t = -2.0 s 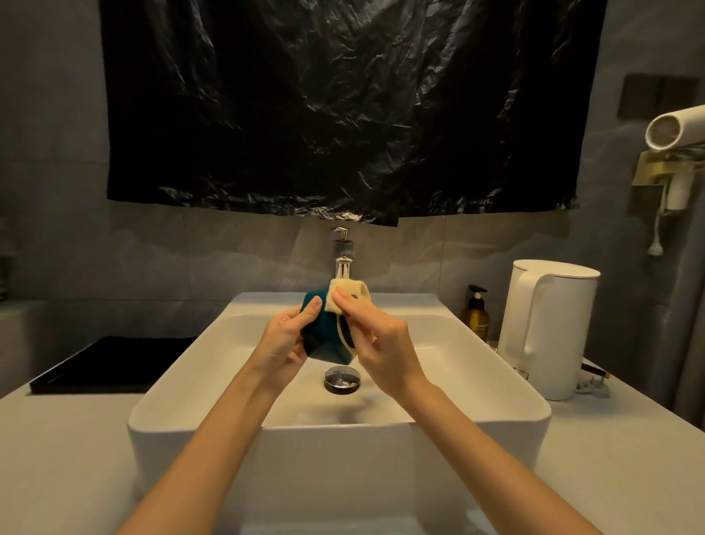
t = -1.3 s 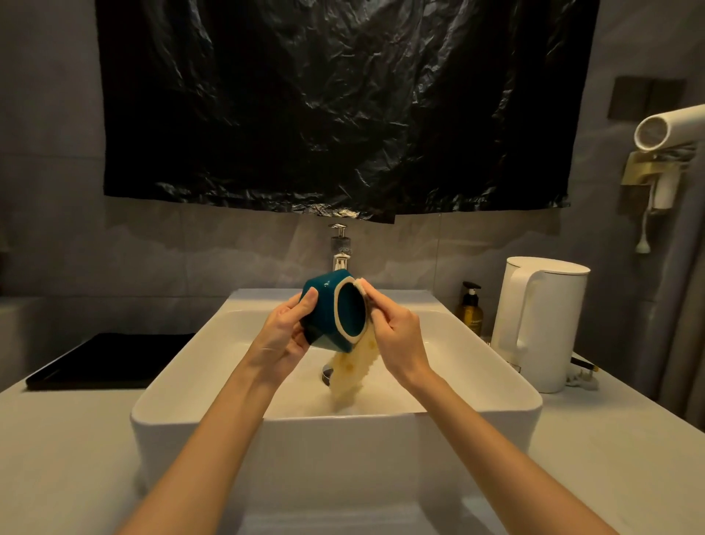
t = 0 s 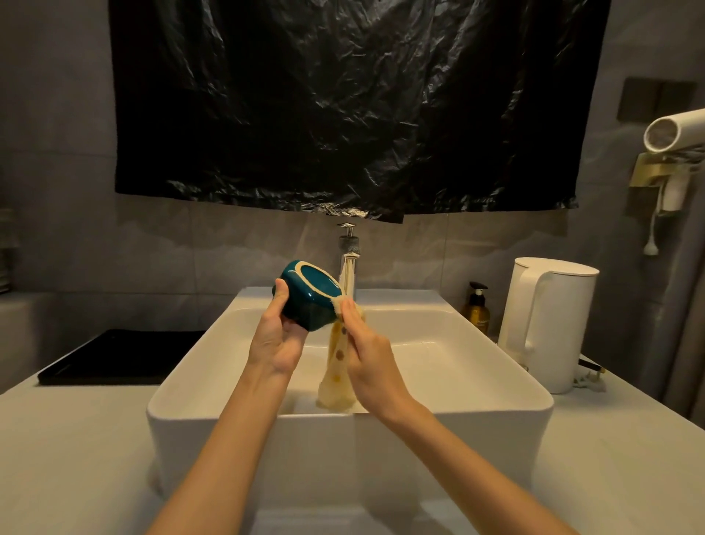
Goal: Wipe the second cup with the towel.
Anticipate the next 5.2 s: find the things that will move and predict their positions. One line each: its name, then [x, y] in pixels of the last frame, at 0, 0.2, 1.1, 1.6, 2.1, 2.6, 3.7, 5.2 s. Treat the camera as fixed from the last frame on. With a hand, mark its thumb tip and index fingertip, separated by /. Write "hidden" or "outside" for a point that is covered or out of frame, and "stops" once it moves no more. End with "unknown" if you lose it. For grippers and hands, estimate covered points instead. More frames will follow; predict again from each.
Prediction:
teal faceted ceramic cup: [308, 296] [305, 299] [329, 306] [331, 307] [329, 305] [352, 286] [481, 349] outside
yellow spotted towel: [339, 364] [349, 325] [352, 343] [363, 328] [358, 347] [393, 352] outside hidden
left hand: [288, 280]/[305, 276] [293, 283]/[304, 281] [315, 285]/[328, 283] [320, 284]/[334, 279] [316, 284]/[330, 281] [338, 266]/[353, 260] [534, 417]/[528, 383] outside
right hand: [341, 327]/[341, 291] [337, 330]/[324, 290] [359, 321]/[338, 287] [358, 312]/[337, 284] [361, 311]/[340, 291] [389, 301]/[367, 274] [582, 424]/[574, 365] outside

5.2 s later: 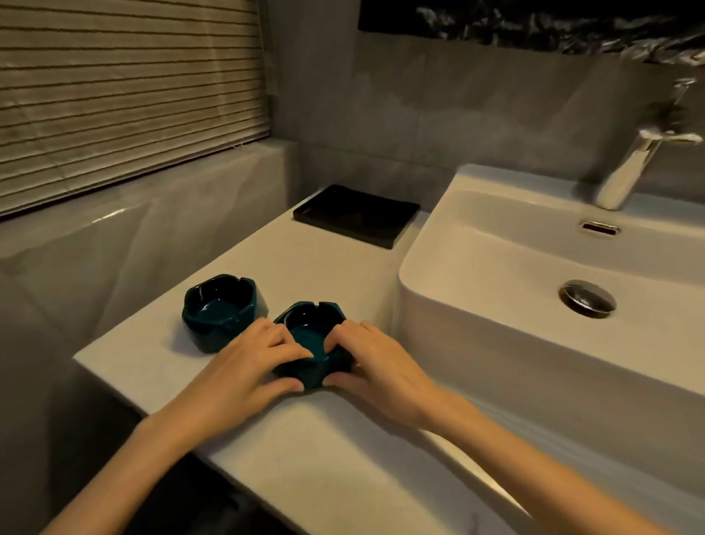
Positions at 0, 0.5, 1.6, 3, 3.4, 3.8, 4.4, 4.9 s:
teal faceted ceramic cup: [313, 342] [310, 352] [341, 379] [341, 379] [341, 379] [341, 379] [341, 379] [338, 339]
teal faceted ceramic cup: [221, 312] [221, 312] [222, 307] [336, 191] [340, 195] [339, 189] stops
left hand: [306, 386]/[315, 357] [309, 386]/[319, 344] [197, 303]/[210, 289] [311, 193]/[316, 190] [316, 191]/[321, 188] [305, 175]/[313, 172] [279, 306]/[296, 299] [273, 285]/[294, 266]
right hand: [325, 374]/[331, 354] [341, 367]/[324, 350] [257, 289]/[269, 296] [353, 195]/[368, 200] [358, 191]/[373, 201] [352, 187]/[357, 193] [335, 319]/[352, 319] [337, 305]/[337, 308]

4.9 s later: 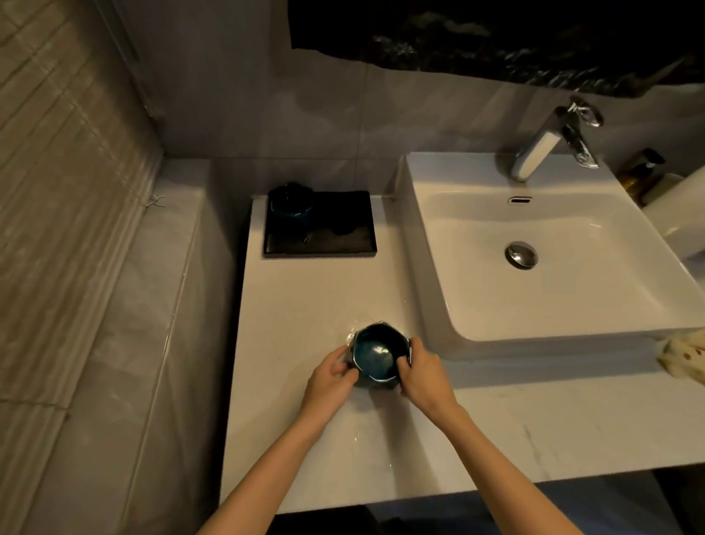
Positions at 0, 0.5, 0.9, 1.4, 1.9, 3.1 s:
teal faceted ceramic cup: [379, 354] [356, 248] [350, 229] [348, 223] [347, 222] [346, 216]
left hand: [355, 371]/[354, 343] [330, 263]/[327, 243] [332, 233]/[325, 217] [334, 223]/[323, 205] [344, 229]/[329, 212] [345, 224]/[327, 205]
right hand: [403, 356]/[404, 358] [371, 237]/[371, 240] [361, 215]/[365, 219] [355, 209]/[361, 212] [361, 199]/[362, 198] [364, 212]/[356, 201]

